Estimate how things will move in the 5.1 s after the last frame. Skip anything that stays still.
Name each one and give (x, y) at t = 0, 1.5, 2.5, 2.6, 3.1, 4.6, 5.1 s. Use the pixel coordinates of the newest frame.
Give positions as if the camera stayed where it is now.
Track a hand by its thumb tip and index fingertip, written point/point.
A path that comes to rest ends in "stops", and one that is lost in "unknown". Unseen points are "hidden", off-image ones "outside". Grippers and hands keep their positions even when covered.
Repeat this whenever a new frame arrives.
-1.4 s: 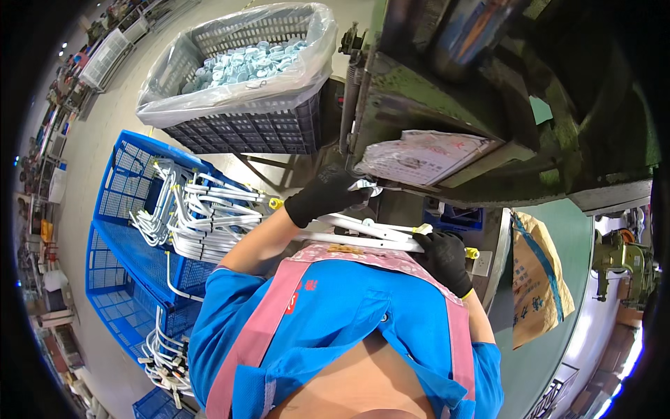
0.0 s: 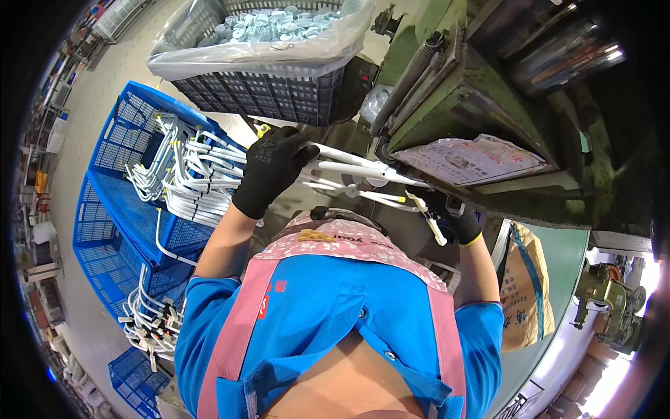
white crossed tube frame with yellow caps: (372, 174) (370, 175) (369, 172) (369, 169) (383, 177) (374, 170) (357, 207)
pale blue plastic joint disc: hidden hidden (366, 236) (367, 204) (375, 169) (386, 172) (364, 206)
left hand: (309, 150)/(307, 137) (312, 168)/(321, 148) (374, 252)/(377, 230) (378, 220)/(373, 192) (384, 184)/(376, 158) (331, 143)/(331, 139) (299, 182)/(308, 171)
right hand: (426, 196)/(417, 174) (444, 186)/(418, 182) (405, 206)/(412, 185) (407, 204)/(411, 184) (404, 201)/(410, 188) (417, 195)/(421, 182) (397, 237)/(406, 225)

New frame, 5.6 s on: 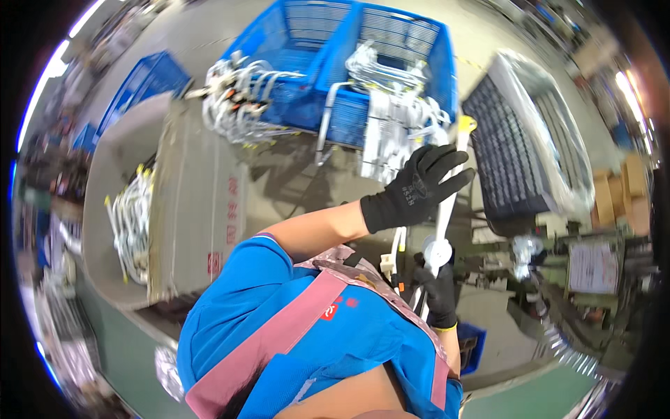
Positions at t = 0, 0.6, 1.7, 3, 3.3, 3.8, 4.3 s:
white crossed tube frame with yellow caps: (438, 241) (220, 132) (124, 204) (151, 225) (136, 210) (138, 181) hidden
pale blue plastic joint disc: (439, 252) (240, 118) (135, 199) (155, 227) hidden hidden hidden
left hand: (443, 199)/(466, 181) (224, 199)/(218, 177) (120, 252)/(111, 259) (158, 233)/(156, 235) (145, 214)/(134, 213) (238, 128)/(238, 120) (268, 101)/(271, 102)
right hand: (420, 273)/(420, 259) (272, 169)/(296, 115) (109, 190)/(112, 195) (141, 199)/(143, 199) (234, 129)/(236, 132) (333, 135)/(332, 137) (353, 136)/(354, 140)

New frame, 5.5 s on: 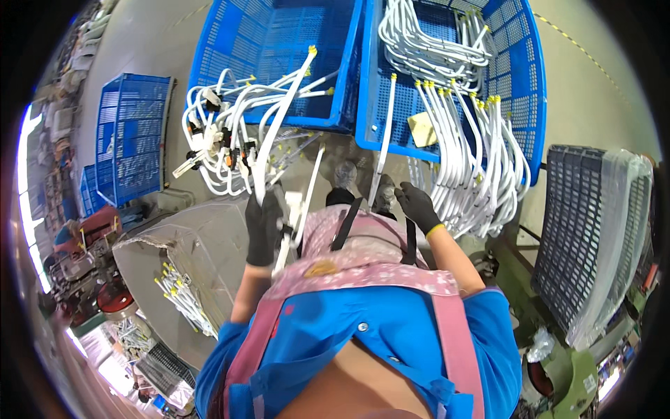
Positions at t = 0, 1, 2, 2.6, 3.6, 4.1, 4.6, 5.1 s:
white bent tube with orange clip and cream bracket: (267, 173) (251, 217) (431, 391) (467, 349) (493, 332) (494, 344) (479, 358) (475, 367)
plain white bent tube with yellow caps: (383, 157) (405, 211) (424, 370) (479, 348) (502, 332) (494, 339) (476, 355) (469, 365)
left hand: (272, 195)/(272, 198) (246, 251)/(246, 246) (406, 382)/(424, 379) (526, 350)/(536, 352) (584, 290)/(587, 274) (579, 266)/(576, 263) (591, 287)/(597, 278) (586, 339)/(592, 335)
right hand: (396, 191)/(401, 185) (399, 231)/(400, 228) (435, 395)/(438, 398) (444, 381)/(451, 380) (468, 364)/(470, 366) (466, 372)/(471, 371) (448, 386)/(454, 384) (448, 393)/(453, 390)

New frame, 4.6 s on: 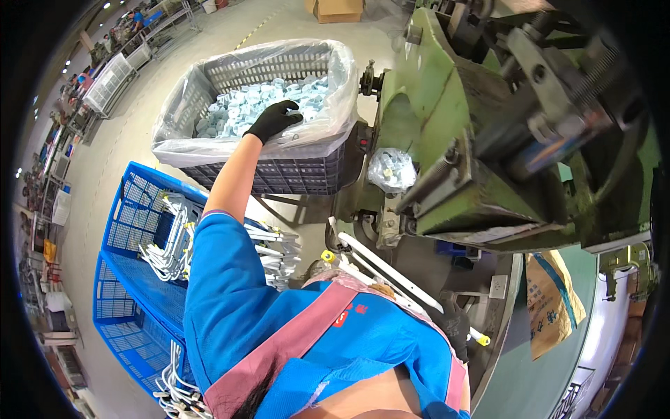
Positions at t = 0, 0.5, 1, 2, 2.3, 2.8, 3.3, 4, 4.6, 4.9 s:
white bent tube with orange clip and cream bracket: (393, 275) (402, 284) (409, 296) (406, 296) (408, 295) (408, 292) (401, 269) (382, 231) (378, 225) (381, 231)
plain white bent tube with yellow caps: (379, 286) (388, 296) (395, 311) (393, 311) (393, 309) (391, 305) (393, 291) (381, 253) (376, 246) (374, 255)
pale blue plastic joint disc: hidden (314, 135) (385, 233) (396, 230) (403, 236) (398, 236) stops
left hand: (301, 118)/(298, 108) (300, 126)/(310, 107) (390, 240)/(385, 216) (397, 234)/(387, 219) (398, 236)/(398, 222) (397, 243)/(393, 224) (349, 240)/(344, 224) (323, 245)/(314, 241) (322, 243)/(314, 239) (319, 248)/(313, 248)
right hand: (431, 319)/(430, 310) (445, 319)/(441, 311) (445, 317)/(440, 311) (441, 321)/(436, 315) (438, 319)/(434, 313) (435, 313)/(432, 307) (437, 284)/(433, 281) (442, 238)/(438, 224) (438, 231)/(434, 220) (439, 237)/(435, 223)

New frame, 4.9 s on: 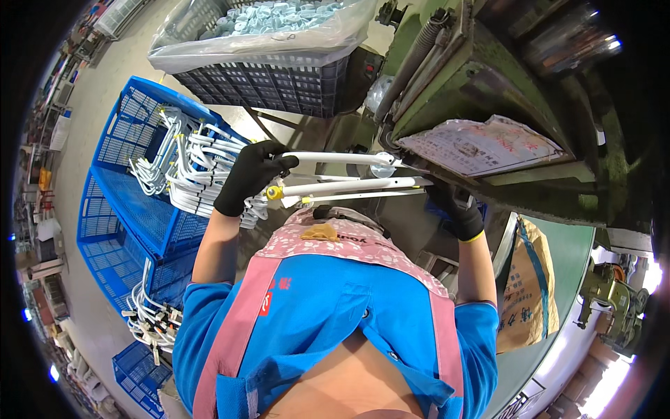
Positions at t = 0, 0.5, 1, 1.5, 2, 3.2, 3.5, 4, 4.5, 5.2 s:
white bent tube with orange clip and cream bracket: (366, 158) (360, 162) (339, 152) (357, 157) (362, 157) (361, 146) (362, 150) (392, 169) (401, 173) (370, 162)
plain white bent tube with yellow caps: (356, 185) (354, 202) (363, 160) (376, 151) (385, 149) (382, 151) (381, 154) (378, 156) (392, 180) (372, 157)
pale blue plastic joint disc: hidden hidden hidden hidden hidden (324, 200) (328, 188) (350, 158) (380, 160) (382, 162)
left hand: (293, 161)/(288, 162) (297, 153)/(297, 158) (298, 140)/(298, 146) (298, 140)/(299, 144) (298, 140)/(299, 142) (330, 199)/(339, 193) (345, 192)/(350, 180) (368, 173)/(366, 149) (370, 169)/(391, 148) (321, 145)/(331, 132)
right hand: (430, 184)/(430, 167) (421, 202)/(415, 190) (414, 200)/(413, 178) (417, 189)/(416, 172) (404, 214)/(410, 177) (401, 201)/(422, 176) (397, 197)/(425, 173) (394, 193)/(423, 174) (393, 196)/(417, 171) (414, 188)/(427, 173)

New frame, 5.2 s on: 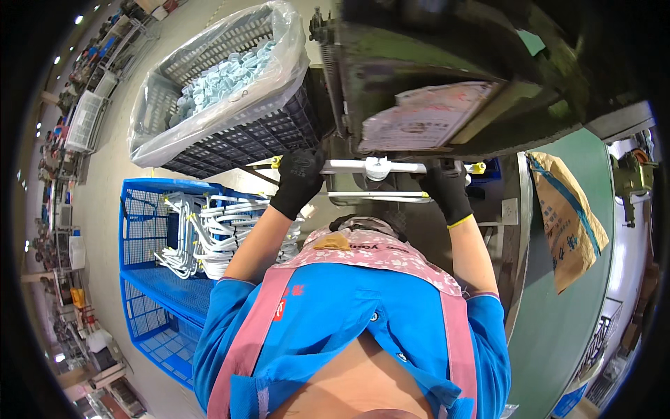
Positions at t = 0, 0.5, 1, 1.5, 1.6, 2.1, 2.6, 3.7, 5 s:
white bent tube with orange clip and cream bracket: (366, 170) (373, 170) (373, 170) (377, 188) (394, 197) (402, 219) (301, 199) (340, 235) (389, 236)
plain white bent tube with yellow caps: (366, 164) (374, 164) (374, 164) (378, 185) (387, 197) (383, 238) (297, 227) (321, 223) (378, 224)
pale blue plastic joint disc: (377, 164) (389, 166) (388, 167) (357, 182) hidden hidden hidden hidden hidden
left hand: (317, 174)/(321, 159) (325, 163)/(331, 151) (329, 164)/(335, 148) (337, 198)/(344, 167) (361, 212)/(371, 185) (305, 204)/(305, 192) (206, 172)/(205, 174) (252, 76)/(253, 80) (387, 168)/(386, 170)
right hand: (416, 174)/(421, 155) (424, 179)/(430, 168) (422, 176)/(430, 171) (404, 206)/(411, 196) (380, 207)/(384, 195) (430, 262)/(431, 251) (393, 242)/(394, 230) (366, 251)/(366, 241) (428, 240)/(431, 232)

